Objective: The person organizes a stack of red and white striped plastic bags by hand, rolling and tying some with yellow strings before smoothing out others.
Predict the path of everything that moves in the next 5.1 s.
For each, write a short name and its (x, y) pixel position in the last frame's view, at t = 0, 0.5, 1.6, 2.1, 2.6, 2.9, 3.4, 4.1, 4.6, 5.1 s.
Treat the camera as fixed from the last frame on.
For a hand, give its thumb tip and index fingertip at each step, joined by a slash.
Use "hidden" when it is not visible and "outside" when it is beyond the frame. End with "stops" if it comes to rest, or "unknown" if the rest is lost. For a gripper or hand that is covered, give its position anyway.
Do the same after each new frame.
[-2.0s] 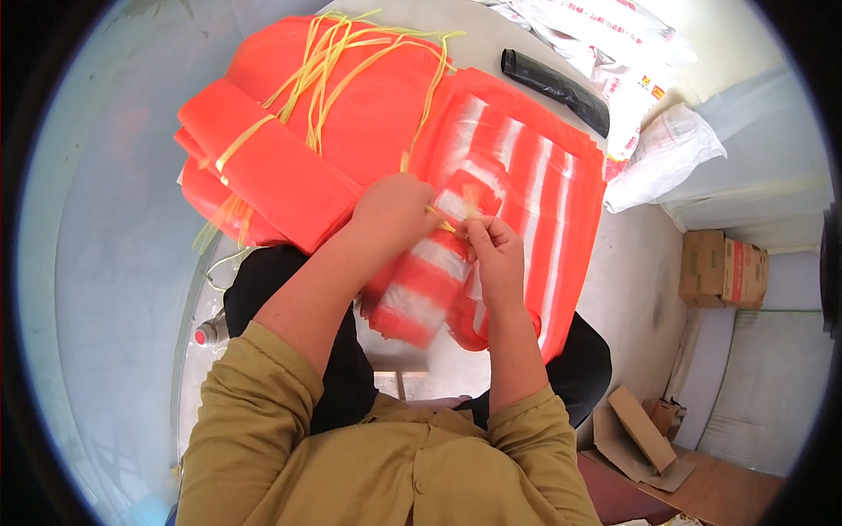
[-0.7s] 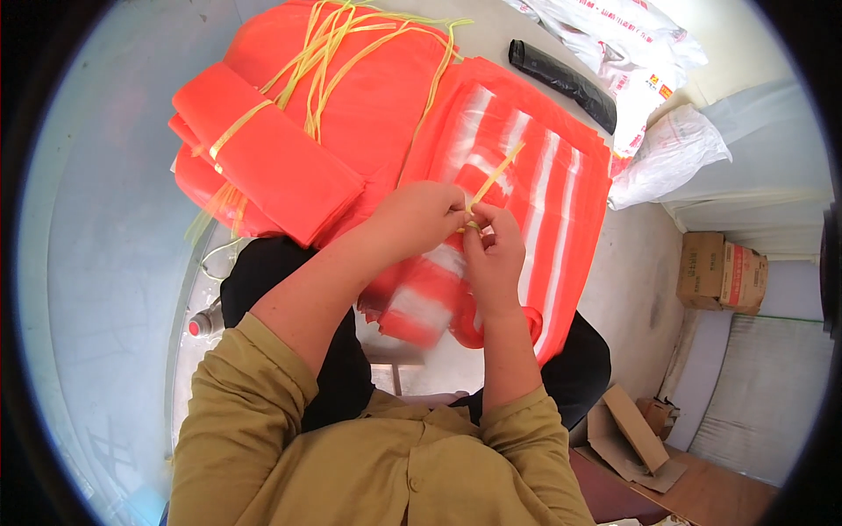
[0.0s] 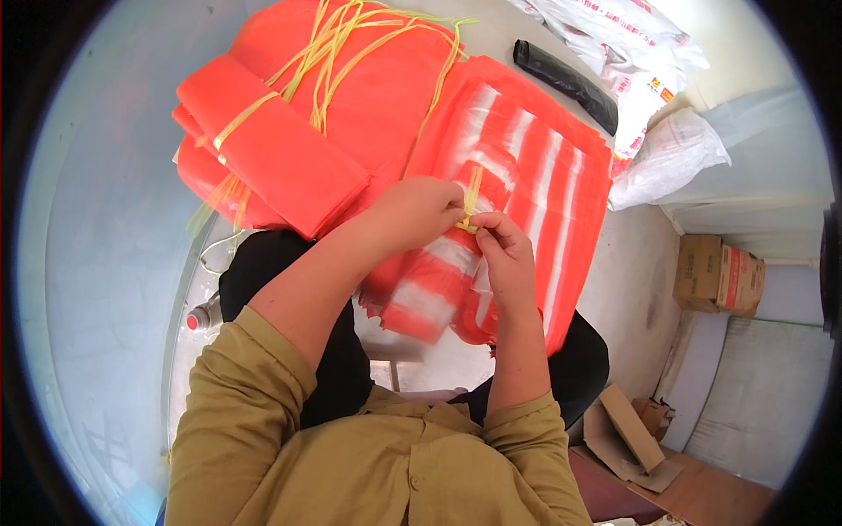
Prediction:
folded bundle of red and white striped bags: (447, 245) (450, 242) (450, 169) (413, 143) (269, 139) (267, 138) (266, 140) stops
yellow tie string: (468, 218) (461, 223) (456, 159) (430, 138) (256, 119) stops
left hand: (456, 215)/(450, 213) (438, 194)/(426, 192) (432, 151)/(435, 145) (402, 114)/(394, 89) (204, 107)/(215, 94) (307, 131)/(297, 97) (303, 132)/(287, 103) (455, 199)/(464, 159) (464, 222)/(471, 172) unknown
right hand: (476, 230)/(473, 223) (476, 256)/(478, 244) (441, 244)/(454, 209) (431, 262)/(457, 208) (332, 191)/(346, 147) (339, 194)/(344, 153) (338, 206)/(341, 154) (490, 215)/(512, 183) (485, 211)/(508, 179) unknown

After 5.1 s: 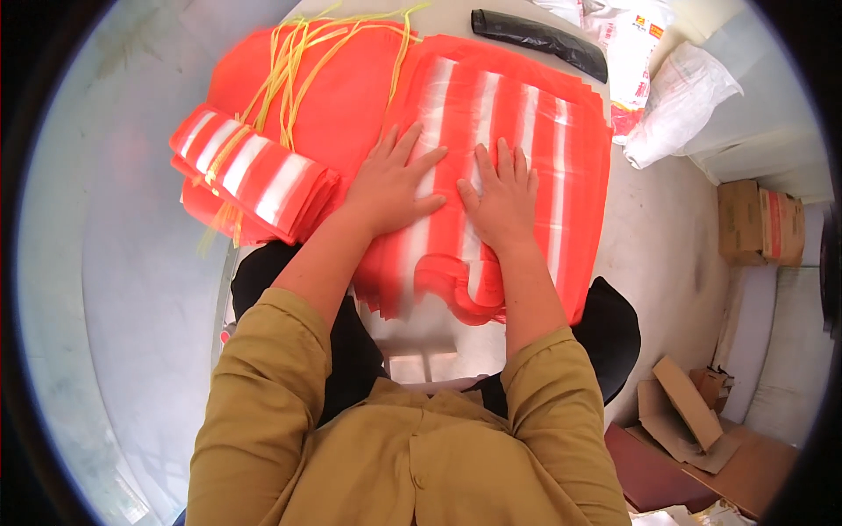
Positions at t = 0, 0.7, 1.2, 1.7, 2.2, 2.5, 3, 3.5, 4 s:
flat stack of red and white striped bags: (471, 184) (471, 184) (485, 187) (489, 193) (484, 188) (474, 200) (475, 217) (469, 204) (483, 207)

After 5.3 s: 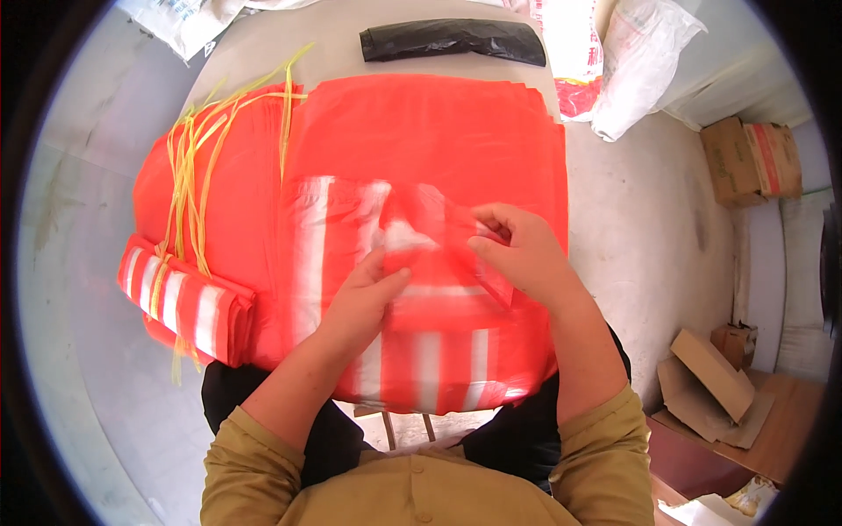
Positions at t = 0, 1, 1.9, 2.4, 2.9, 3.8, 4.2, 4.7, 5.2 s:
flat stack of red and white striped bags: (414, 292) (402, 294) (402, 294) (404, 301) (403, 300) (398, 300) (399, 301) (402, 301) (406, 297)
left hand: (407, 270)/(416, 245) (413, 267)/(410, 239) (413, 288)/(415, 219) (355, 231)/(400, 207) (394, 255)/(448, 254) (413, 262)/(426, 256) (424, 271)/(433, 251) stops
right hand: (479, 245)/(478, 224) (445, 266)/(434, 232) (481, 237)/(492, 197) (483, 229)/(478, 204) (481, 230)/(475, 213) (444, 300)/(442, 256) (448, 274)/(448, 256) (468, 250)/(462, 243) (456, 279)/(460, 269)

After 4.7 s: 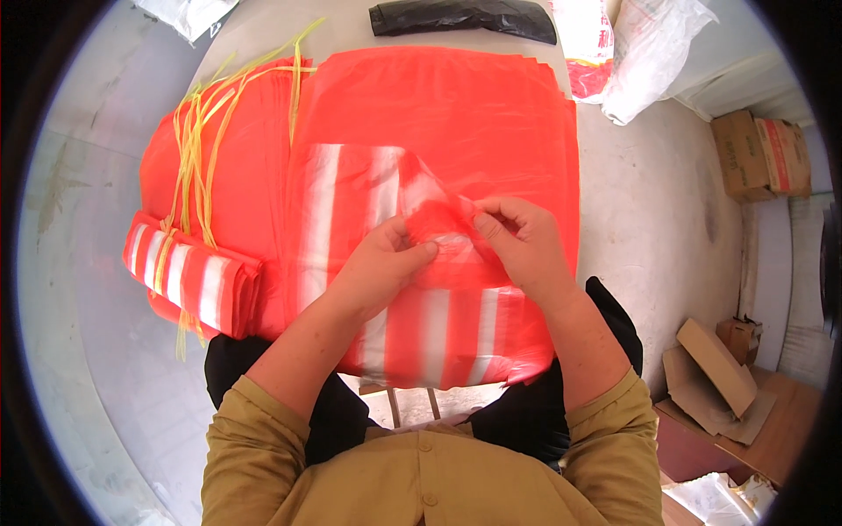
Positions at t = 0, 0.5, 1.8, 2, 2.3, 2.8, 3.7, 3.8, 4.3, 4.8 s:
right hand: (478, 220)/(472, 213) (466, 248)/(470, 238) (461, 247)/(464, 243) (463, 243)/(464, 240) (476, 230)/(477, 227) (457, 258)/(464, 238) (467, 249)/(475, 234) (456, 258)/(463, 244) (486, 226)/(485, 223) (452, 259)/(466, 251)

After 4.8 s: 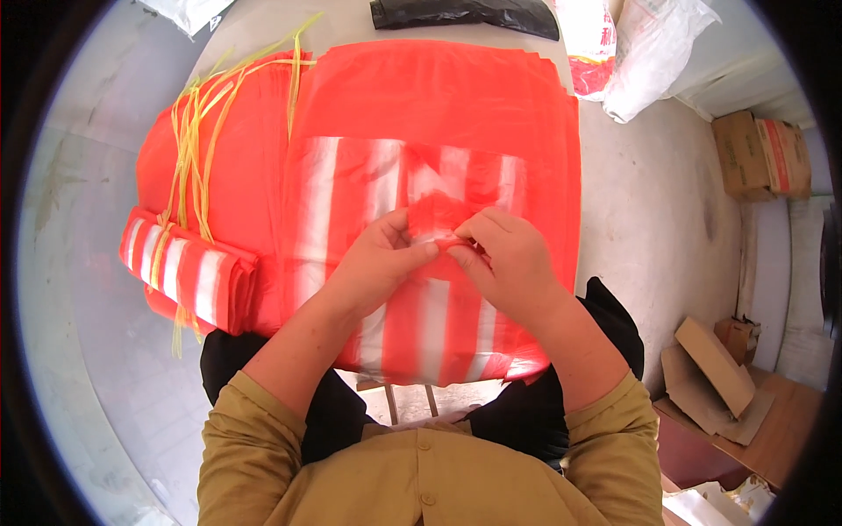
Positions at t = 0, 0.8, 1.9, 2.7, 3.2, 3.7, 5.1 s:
left hand: (438, 244)/(444, 221) (435, 243)/(439, 223) (428, 247)/(434, 217) (428, 246)/(433, 214) (426, 245)/(431, 218) stops
right hand: (450, 254)/(465, 246) (531, 195)/(538, 179) (449, 254)/(462, 236) (522, 192)/(526, 187) (449, 246)/(453, 240) (510, 206)/(520, 191) (447, 250)/(454, 237)

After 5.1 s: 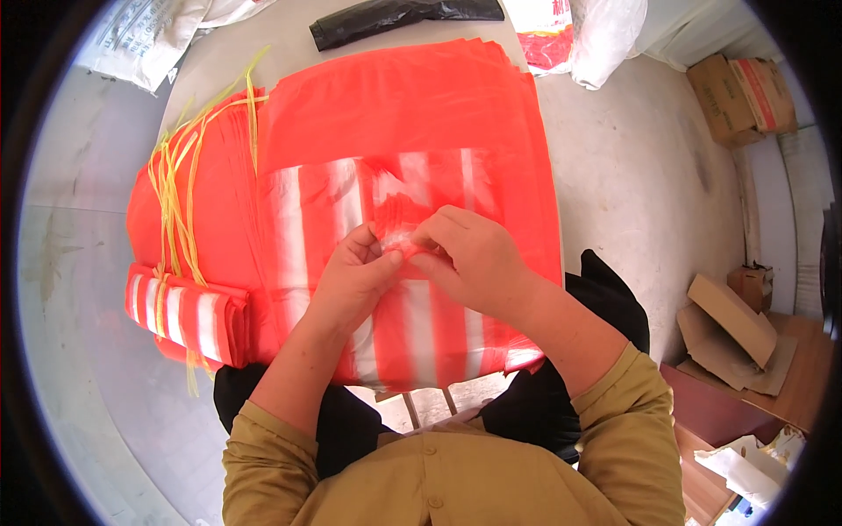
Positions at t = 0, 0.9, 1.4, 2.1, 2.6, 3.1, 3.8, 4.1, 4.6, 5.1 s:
right hand: (421, 255)/(425, 242) (463, 214)/(470, 196) (425, 251)/(428, 246) (419, 260)/(428, 250) (437, 234)/(439, 230) (417, 266)/(421, 252) (460, 204)/(461, 200) (426, 255)/(429, 245) (425, 245)/(431, 245) (422, 259)/(426, 245)

